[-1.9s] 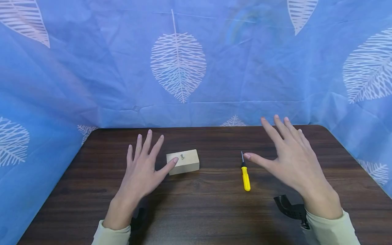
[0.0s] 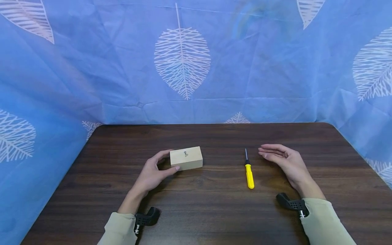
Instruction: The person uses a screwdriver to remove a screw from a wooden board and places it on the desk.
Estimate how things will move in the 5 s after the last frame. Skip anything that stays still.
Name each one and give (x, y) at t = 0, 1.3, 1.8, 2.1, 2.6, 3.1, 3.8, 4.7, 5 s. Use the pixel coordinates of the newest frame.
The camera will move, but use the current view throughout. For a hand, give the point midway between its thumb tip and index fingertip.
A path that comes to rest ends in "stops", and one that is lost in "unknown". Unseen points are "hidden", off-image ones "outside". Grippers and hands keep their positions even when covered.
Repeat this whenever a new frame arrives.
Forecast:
yellow-handled screwdriver: (249, 170) (242, 168) (241, 168) (240, 166) (238, 143) (248, 132) (215, 125) (186, 132) (182, 132)
right hand: (267, 150) (249, 167) (248, 168) (247, 166) (244, 146) (247, 130) (221, 114) (191, 124) (185, 126)

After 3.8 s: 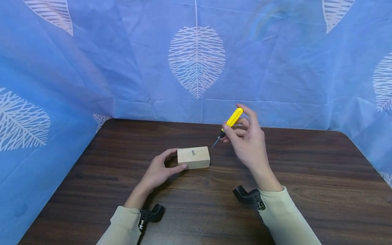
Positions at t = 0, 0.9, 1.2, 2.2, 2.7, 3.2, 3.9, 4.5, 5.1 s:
yellow-handled screwdriver: (228, 127) (198, 132) (194, 132) (192, 134) (192, 134) (192, 135) (195, 134) stops
right hand: (234, 116) (202, 124) (197, 125) (192, 127) (191, 128) (191, 128) (195, 129) (195, 134) (196, 135)

